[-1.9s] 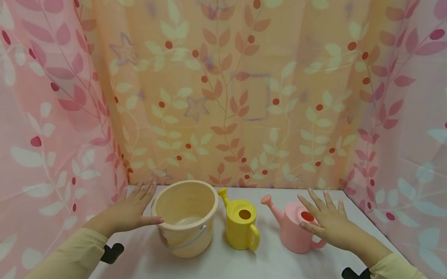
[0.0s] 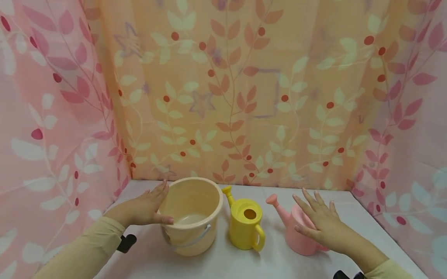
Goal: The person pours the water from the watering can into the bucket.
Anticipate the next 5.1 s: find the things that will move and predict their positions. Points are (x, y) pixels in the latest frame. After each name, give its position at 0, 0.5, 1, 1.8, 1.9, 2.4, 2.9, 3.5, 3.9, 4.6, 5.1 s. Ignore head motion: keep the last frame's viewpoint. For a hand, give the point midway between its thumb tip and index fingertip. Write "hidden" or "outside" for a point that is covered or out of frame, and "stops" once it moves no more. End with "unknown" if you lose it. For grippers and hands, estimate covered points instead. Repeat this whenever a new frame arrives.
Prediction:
yellow watering can: (245, 225) (245, 225) (245, 225) (245, 225) (245, 225) (246, 224) (247, 226) (251, 230) (255, 232) (260, 234) (262, 235)
right hand: (294, 213) (293, 213) (278, 223) (264, 233) (264, 234) (257, 241) (256, 244) (267, 245) (274, 243) (279, 243) (281, 245)

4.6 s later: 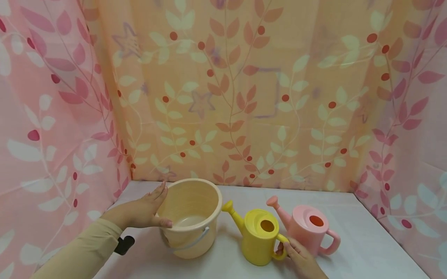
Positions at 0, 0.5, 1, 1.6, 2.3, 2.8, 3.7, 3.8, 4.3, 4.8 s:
yellow watering can: (260, 237) (262, 238) (263, 239) (272, 230) (272, 210) (261, 199) (246, 188) (245, 187) (241, 185) (239, 186)
right hand: (279, 246) (281, 249) (284, 245) (295, 233) (297, 213) (285, 196) (264, 178) (262, 176) (255, 172) (252, 172)

